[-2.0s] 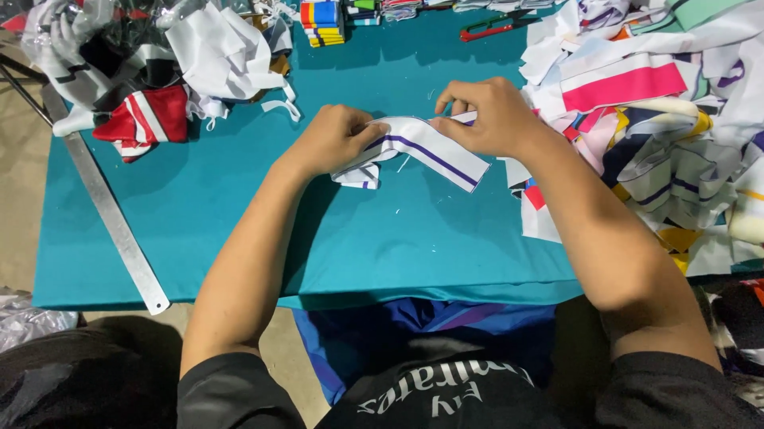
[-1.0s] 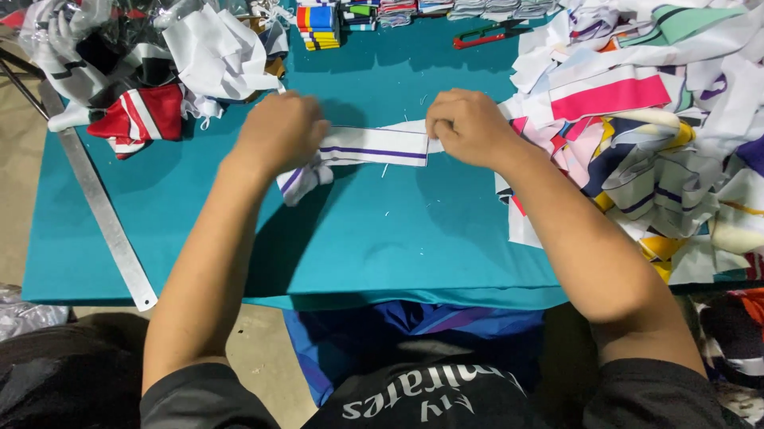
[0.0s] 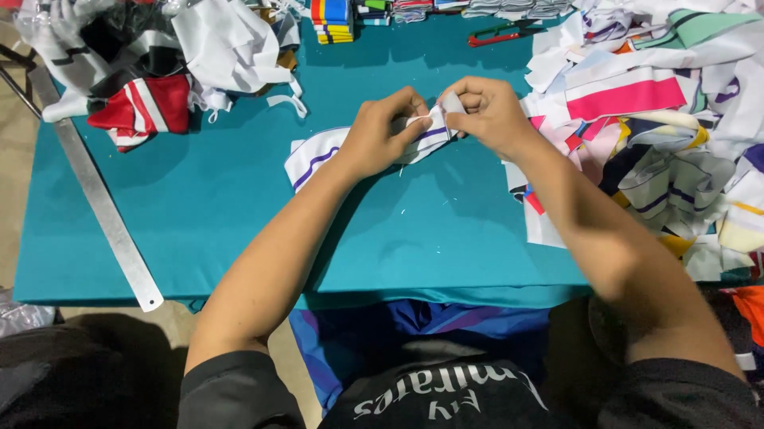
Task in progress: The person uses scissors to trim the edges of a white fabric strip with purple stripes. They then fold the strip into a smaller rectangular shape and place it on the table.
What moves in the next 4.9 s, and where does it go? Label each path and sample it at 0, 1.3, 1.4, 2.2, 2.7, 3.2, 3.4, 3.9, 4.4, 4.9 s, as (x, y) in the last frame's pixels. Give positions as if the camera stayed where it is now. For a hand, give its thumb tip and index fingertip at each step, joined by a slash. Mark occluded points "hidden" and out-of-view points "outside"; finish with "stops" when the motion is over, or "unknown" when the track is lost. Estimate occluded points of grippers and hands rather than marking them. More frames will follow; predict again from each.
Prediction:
white fabric strip with purple stripe: (384, 143) (352, 154) (351, 154) (353, 145) (434, 112) (432, 92) (436, 88) (461, 80) stops
left hand: (431, 120)/(424, 121) (435, 118)/(429, 119) (435, 118)/(428, 117) (407, 119)/(416, 95) (424, 120)/(409, 130) (337, 121)/(330, 143) (334, 130)/(325, 124) (378, 106)/(355, 106) (370, 100)/(366, 105) (369, 111)/(365, 113)
right hand: (440, 117)/(439, 107) (429, 120)/(427, 112) (440, 105)/(431, 108) (448, 97)/(446, 99) (521, 43)/(516, 47) (572, 24)/(567, 23) (577, 20)/(571, 23) (583, 22)/(577, 17) (582, 23)/(573, 29) (572, 25)/(561, 35)

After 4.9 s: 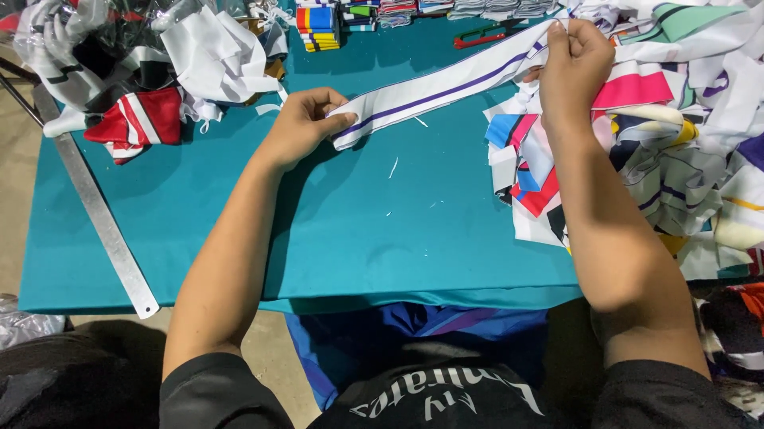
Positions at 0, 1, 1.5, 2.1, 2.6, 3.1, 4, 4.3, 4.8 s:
white fabric strip with purple stripe: (444, 88) (430, 91) (413, 95) (416, 97) (419, 99) (410, 132) (417, 125) stops
left hand: (355, 117)/(352, 119) (352, 106)/(347, 108) (376, 124)/(368, 108) (399, 135)/(400, 127) (395, 140)/(412, 140) (382, 130)/(394, 121) (374, 128)/(391, 107) (382, 138)/(391, 123) (371, 127)/(381, 120)
right hand: (556, 25)/(545, 36) (506, 44)/(507, 48) (444, 102)/(441, 88) (414, 135)/(399, 129) (414, 141)/(393, 116) (429, 130)/(421, 127) (462, 119)/(447, 109) (455, 115)/(452, 109) (463, 103)/(456, 99)

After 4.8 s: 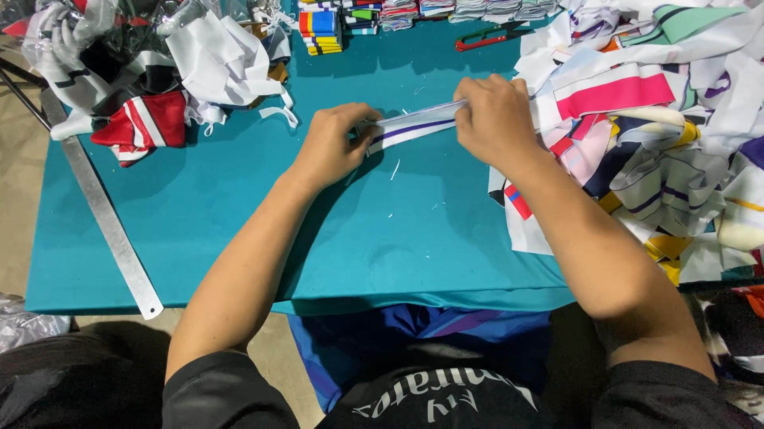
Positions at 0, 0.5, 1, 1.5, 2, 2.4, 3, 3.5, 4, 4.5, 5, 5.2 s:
white fabric strip with purple stripe: (421, 123) (427, 122) (436, 113) (438, 111) (396, 136) (414, 144) (412, 135) stops
left hand: (373, 129)/(382, 122) (376, 131)/(382, 126) (379, 129)/(387, 132) (382, 137)/(391, 131) (391, 140)/(390, 143) (403, 149)/(409, 149) (393, 143)/(400, 136) (387, 139)/(395, 136) (388, 140)/(394, 128) (386, 135)/(388, 123) (388, 136)/(385, 133) (388, 136)/(389, 127)
right hand: (464, 105)/(457, 101) (476, 96)/(462, 98) (496, 76)/(483, 80) (488, 74)/(485, 67) (408, 147)/(389, 136) (420, 143)/(407, 137) (429, 136)/(432, 130) (443, 133)/(431, 132) (434, 130)/(436, 132) stops

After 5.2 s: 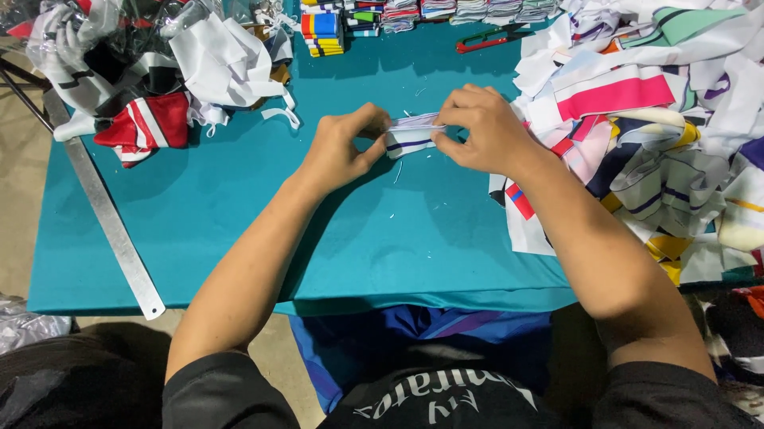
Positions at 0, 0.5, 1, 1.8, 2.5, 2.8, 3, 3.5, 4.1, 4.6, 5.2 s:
left hand: (389, 137)/(390, 128) (390, 137)/(403, 129) (388, 133)/(396, 135) (385, 129)/(401, 112) (402, 141)/(411, 126) (398, 143)/(406, 120) (399, 146)/(410, 118) (400, 141)/(408, 129) (405, 152)/(414, 145) (405, 153)/(416, 145) (401, 115)/(400, 147)
right hand: (433, 131)/(436, 134) (424, 139)/(409, 125) (431, 133)/(419, 133) (436, 126)/(426, 122) (421, 136)/(422, 126) (430, 132)/(425, 129) (435, 131)/(421, 120) (441, 129)/(430, 126) (435, 120)/(426, 121) (437, 119)/(425, 117) (420, 125)/(409, 124)

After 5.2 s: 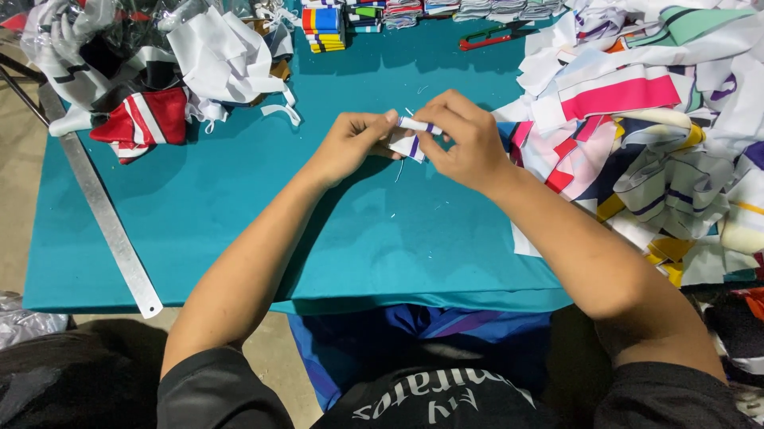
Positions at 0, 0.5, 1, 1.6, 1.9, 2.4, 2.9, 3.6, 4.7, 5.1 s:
left hand: (404, 114)/(403, 145) (409, 149)/(413, 140) (401, 142)/(411, 133) (396, 120)/(406, 135) (397, 130)/(406, 128) (397, 139)/(412, 134) (407, 144)/(412, 136) (410, 146)/(398, 136) (409, 144)/(402, 136) (404, 138)/(402, 110)
right hand: (423, 123)/(412, 122) (434, 111)/(431, 112) (419, 128)/(410, 123) (414, 134)/(405, 131) (409, 138)/(403, 139) (419, 134)/(407, 128) (419, 138)/(417, 135) (418, 138)/(417, 136) (416, 139)/(409, 124) (420, 141)/(413, 130)

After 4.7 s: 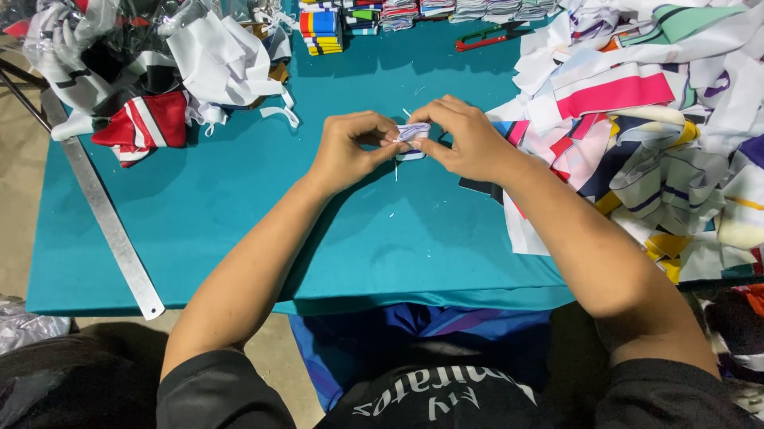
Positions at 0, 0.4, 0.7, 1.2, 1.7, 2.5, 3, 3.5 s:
white fabric strip with purple stripe: (412, 138) (411, 136) (412, 131) (410, 124) (398, 128) (396, 117) (353, 98) (348, 103)
left hand: (407, 143)/(401, 136) (402, 137)/(400, 110) (401, 138)/(399, 122) (395, 117)/(395, 117) (393, 116)/(388, 124) (380, 110)/(374, 110) (342, 95)/(345, 100) (342, 104)/(339, 103)
right hand: (415, 139)/(407, 123) (418, 141)/(412, 130) (417, 131)/(411, 121) (398, 140)/(395, 130) (402, 140)/(397, 138) (407, 121)/(404, 118) (363, 99)/(366, 107) (358, 101)/(356, 91)

